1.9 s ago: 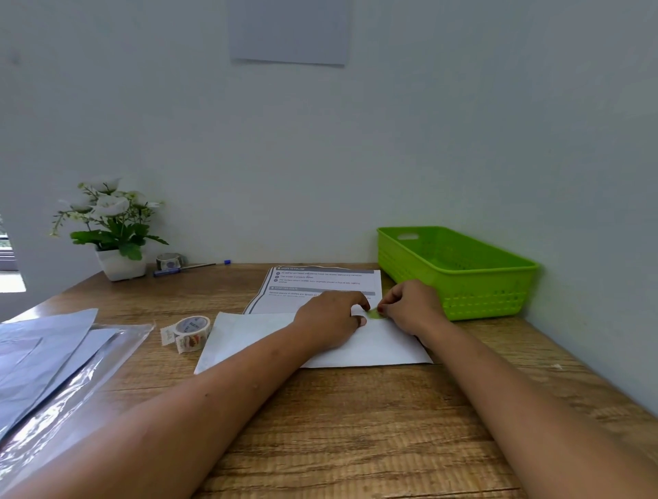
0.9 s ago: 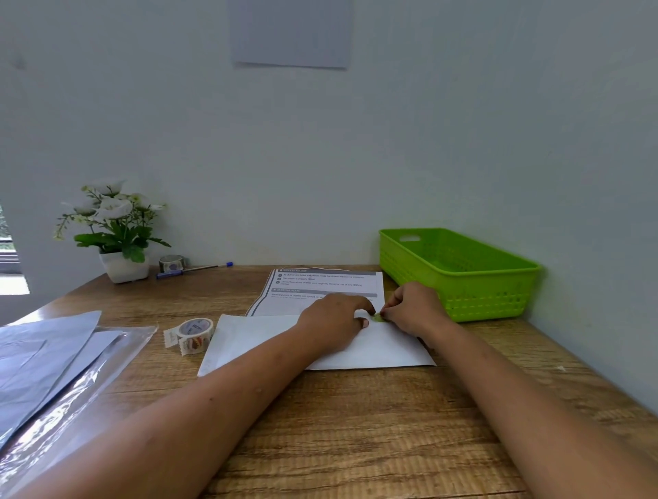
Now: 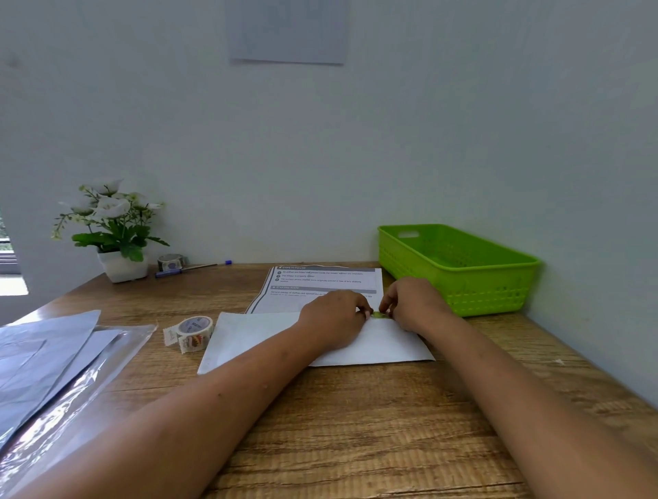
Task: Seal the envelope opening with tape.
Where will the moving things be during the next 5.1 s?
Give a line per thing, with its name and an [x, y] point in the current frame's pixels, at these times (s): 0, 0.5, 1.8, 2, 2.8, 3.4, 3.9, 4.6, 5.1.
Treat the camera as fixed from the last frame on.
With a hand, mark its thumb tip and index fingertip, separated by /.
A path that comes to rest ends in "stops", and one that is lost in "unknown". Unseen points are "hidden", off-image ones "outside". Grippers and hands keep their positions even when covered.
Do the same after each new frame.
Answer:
white envelope: [317, 341] [316, 339] [317, 339] [318, 339] [317, 338] [316, 338] [317, 337] [318, 334] [310, 317]
left hand: [364, 308]/[372, 309] [357, 309]/[370, 310] [357, 309]/[368, 306] [358, 310]/[365, 306] [357, 311]/[365, 310] [348, 312]/[372, 313] [348, 311]/[370, 312] [246, 314]/[234, 305] [234, 272]/[241, 252]
right hand: [399, 307]/[378, 306] [415, 312]/[392, 308] [402, 312]/[371, 318] [402, 312]/[366, 310] [406, 308]/[375, 317] [412, 307]/[384, 313] [410, 311]/[383, 313] [393, 335]/[413, 329] [379, 333]/[398, 317]

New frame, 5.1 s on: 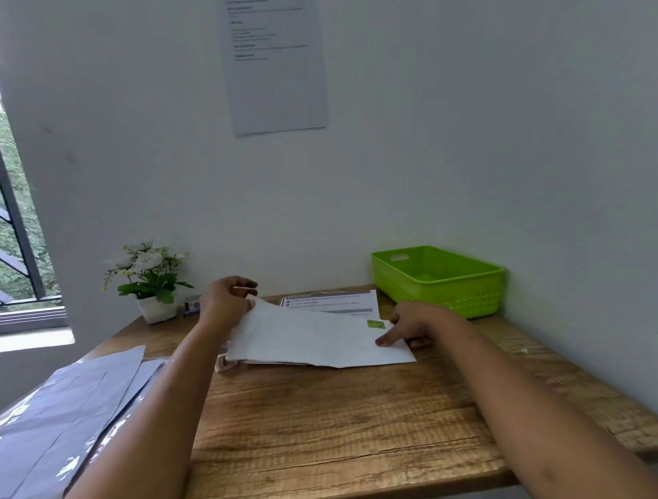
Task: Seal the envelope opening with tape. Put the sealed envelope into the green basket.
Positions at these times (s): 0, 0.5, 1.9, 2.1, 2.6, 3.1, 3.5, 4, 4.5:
white envelope: [317, 336] [320, 282] [440, 263] [449, 278] [455, 276] stops
small green tape sticker: [375, 324] [364, 247] [398, 260] hidden hidden hidden hidden hidden hidden
printed paper sheet: [331, 305] [331, 305] [331, 305] [331, 305] [331, 305] [334, 336] [340, 329] [343, 330] [354, 330]
stack of printed papers: [331, 307] [331, 307] [331, 307] [331, 307] [331, 307] [332, 337] [334, 327] [336, 323] [346, 319]
left hand: [250, 302]/[256, 286] [235, 281]/[236, 268] [431, 295]/[437, 282] [439, 305]/[442, 282] [309, 291]/[314, 284] [305, 316]/[292, 303] [315, 318]/[301, 309] [317, 317]/[304, 307] [316, 310]/[306, 303]
right hand: [374, 343]/[392, 329] [377, 270]/[379, 268] [464, 254]/[485, 247] [460, 257]/[478, 249] [342, 317]/[341, 295] [339, 319]/[341, 300] [328, 311]/[336, 298] [330, 309]/[342, 296] [323, 307]/[332, 294]

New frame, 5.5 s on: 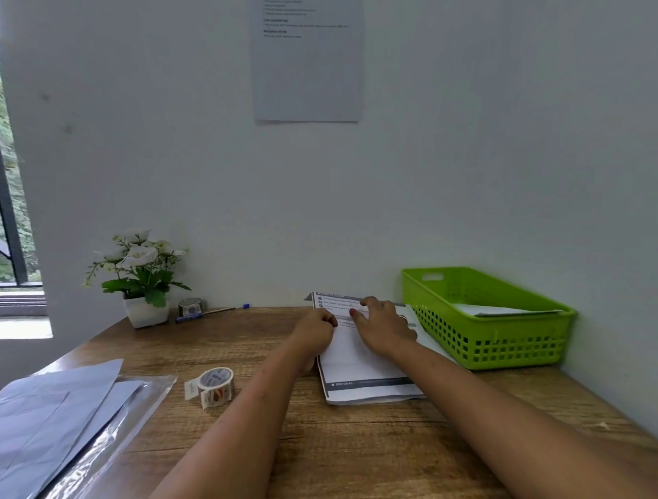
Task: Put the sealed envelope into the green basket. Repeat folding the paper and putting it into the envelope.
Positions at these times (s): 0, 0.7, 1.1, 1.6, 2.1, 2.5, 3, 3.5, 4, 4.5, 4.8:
printed paper sheet: [368, 352] [373, 348] [356, 387] [358, 372] [359, 372] [383, 412] [344, 387] [354, 409] [352, 402] [360, 385] [366, 369]
left hand: [322, 331]/[338, 327] [312, 318]/[314, 305] [311, 326]/[296, 299] [311, 309]/[309, 291] [316, 301]/[315, 299] [356, 306]/[359, 312] [299, 308]/[306, 306] [334, 376]/[344, 358] [341, 387]/[326, 353] [336, 331]/[331, 319] [339, 319]/[334, 314]
right hand: [354, 308]/[363, 302] [398, 303]/[406, 299] [394, 345]/[401, 308] [404, 317]/[398, 279] [407, 305]/[404, 303] [368, 315]/[359, 313] [400, 313]/[393, 315] [381, 372]/[394, 372] [371, 387]/[374, 349] [393, 318]/[396, 311] [405, 333]/[398, 314]

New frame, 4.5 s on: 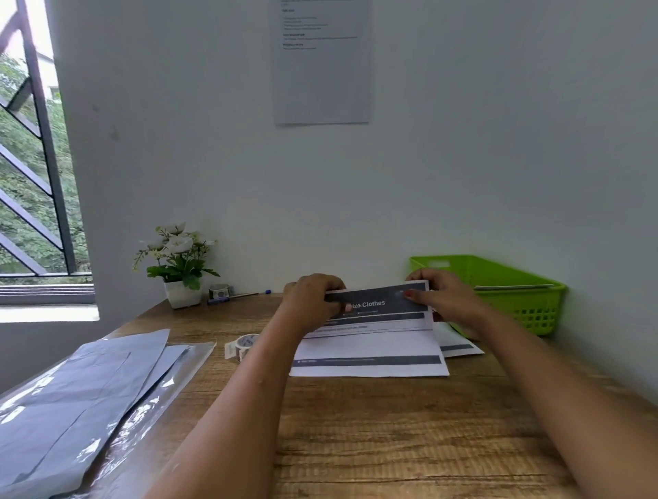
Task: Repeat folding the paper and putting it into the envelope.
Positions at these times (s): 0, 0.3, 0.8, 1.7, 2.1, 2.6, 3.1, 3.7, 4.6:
printed paper sheet: [372, 331] [376, 320] [384, 312] [379, 289] [384, 273] [384, 294] [385, 289] [380, 291] [369, 336]
left hand: [351, 304]/[346, 295] [353, 293]/[349, 289] [377, 306]/[362, 289] [338, 265]/[343, 272] [302, 257]/[306, 258] [357, 289]/[368, 292] [345, 286]/[358, 287] [324, 289]/[338, 291] [317, 332]/[334, 325]
right hand: [401, 293]/[403, 286] [411, 306]/[405, 289] [419, 306]/[417, 308] [401, 271]/[403, 276] [415, 264]/[416, 271] [399, 283]/[397, 289] [411, 278]/[408, 283] [421, 279]/[416, 280] [400, 333]/[363, 324]

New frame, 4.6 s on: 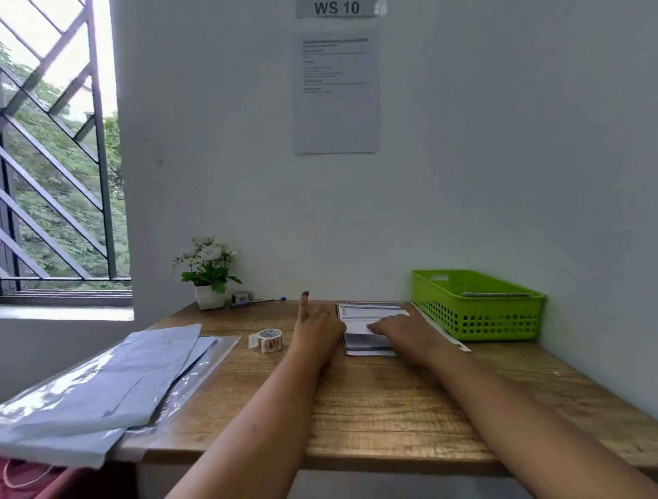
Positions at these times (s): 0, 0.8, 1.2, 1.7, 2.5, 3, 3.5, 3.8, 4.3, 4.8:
printed paper sheet: [370, 331] [362, 334] [362, 334] [362, 334] [362, 334] [362, 334] [362, 334] [362, 334] [375, 345] [401, 320]
white envelope: [123, 379] [123, 379] [163, 386] [162, 375] [358, 300] [335, 286] [321, 311] [331, 321] [330, 320] [313, 317]
left hand: [326, 328]/[341, 323] [189, 321]/[196, 311] [158, 349]/[130, 332] [150, 324]/[149, 312] [351, 304]/[346, 290] [332, 296]/[321, 278] [300, 293]/[303, 289] [349, 326]/[347, 319] [342, 332]/[345, 328] [338, 330]/[340, 321]
right hand: [397, 332]/[367, 324] [261, 326]/[244, 310] [151, 349]/[180, 328] [169, 338]/[193, 308] [380, 299]/[383, 290] [372, 285]/[374, 279] [344, 316]/[329, 315] [378, 316]/[365, 309] [363, 348]/[368, 320] [415, 307]/[414, 301]

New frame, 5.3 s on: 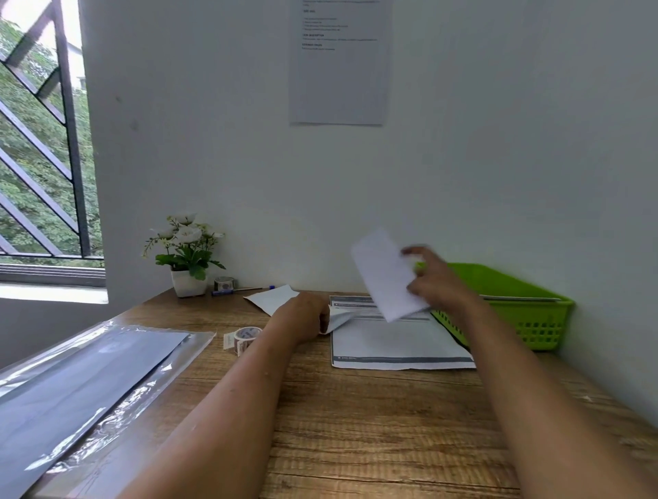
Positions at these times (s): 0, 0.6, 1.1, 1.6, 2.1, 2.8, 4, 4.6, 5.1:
printed paper sheet: [391, 275] [384, 326] [396, 322] [391, 322] [369, 308] hidden hidden hidden hidden
white envelope: [293, 308] [285, 305] [300, 305] [330, 306] [353, 306] [386, 305] [365, 308] [364, 306] [368, 303]
left hand: [312, 319]/[324, 323] [320, 322]/[331, 308] [335, 325]/[351, 310] [355, 327]/[373, 312] [352, 313]/[366, 295] [366, 311]/[390, 299] [361, 333]/[367, 319] [352, 316]/[354, 313] [372, 310]/[365, 300]
right hand: [415, 292]/[393, 272] [412, 329]/[396, 335] [421, 320]/[410, 328] [412, 320]/[395, 325] [387, 312]/[388, 306] [373, 316]/[388, 289] [376, 334]/[378, 321] [372, 328]/[375, 312] [380, 294]/[377, 296]

